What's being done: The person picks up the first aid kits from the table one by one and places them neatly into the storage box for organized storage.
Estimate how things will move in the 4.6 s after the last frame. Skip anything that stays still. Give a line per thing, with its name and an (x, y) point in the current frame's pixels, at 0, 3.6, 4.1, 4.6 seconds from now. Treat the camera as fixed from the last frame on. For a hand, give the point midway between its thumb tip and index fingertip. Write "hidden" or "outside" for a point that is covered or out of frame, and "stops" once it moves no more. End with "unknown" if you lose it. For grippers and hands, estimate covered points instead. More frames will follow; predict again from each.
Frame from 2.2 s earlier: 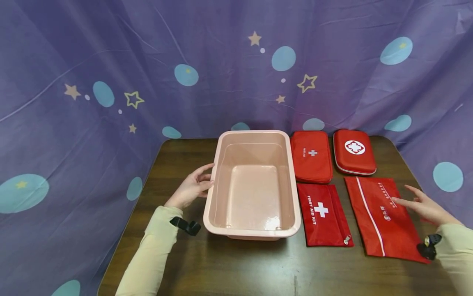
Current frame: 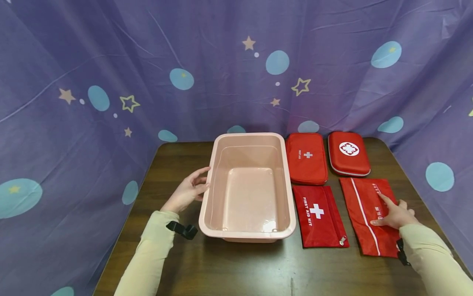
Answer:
large red pouch with white zipper stripe: (374, 216) (386, 215) (387, 213) (391, 206)
right hand: (371, 208) (395, 199) (398, 194) (407, 187)

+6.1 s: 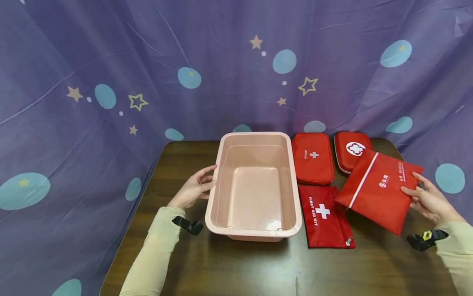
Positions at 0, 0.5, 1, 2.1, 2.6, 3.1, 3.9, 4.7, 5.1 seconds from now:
large red pouch with white zipper stripe: hidden (377, 186) (375, 180) (363, 169) (356, 168) (353, 164) (347, 159) (328, 158) (319, 156)

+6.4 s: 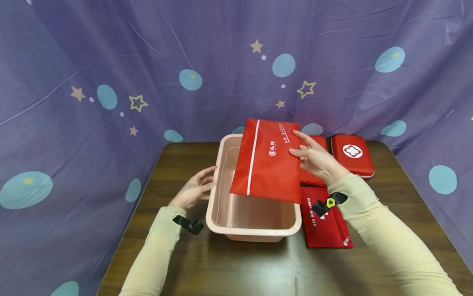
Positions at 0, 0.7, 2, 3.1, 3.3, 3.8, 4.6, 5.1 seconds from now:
large red pouch with white zipper stripe: (268, 160) (257, 165) (247, 183) (246, 193) stops
right hand: (286, 139) (273, 146) (258, 165) (246, 173) (244, 175) (245, 177) (248, 176) (253, 173)

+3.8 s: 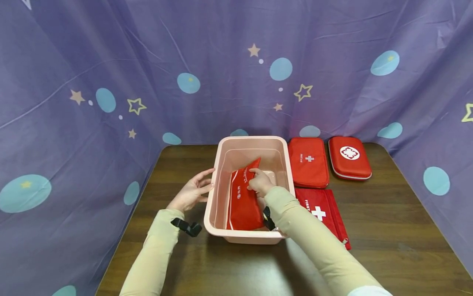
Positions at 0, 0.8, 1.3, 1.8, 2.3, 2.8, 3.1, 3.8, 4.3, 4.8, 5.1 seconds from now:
right hand: (243, 179) (246, 178) (251, 175) (254, 173) (256, 164) (263, 165) (267, 167) (282, 167) (292, 172) (300, 179) (305, 181)

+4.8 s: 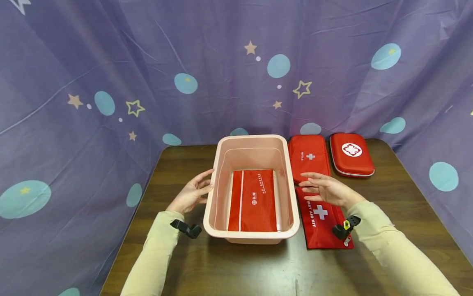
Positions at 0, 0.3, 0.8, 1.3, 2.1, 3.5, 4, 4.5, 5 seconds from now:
right hand: (300, 178) (305, 180) (315, 190) (316, 201) (311, 207) (315, 204) (322, 203) (323, 202) (325, 200)

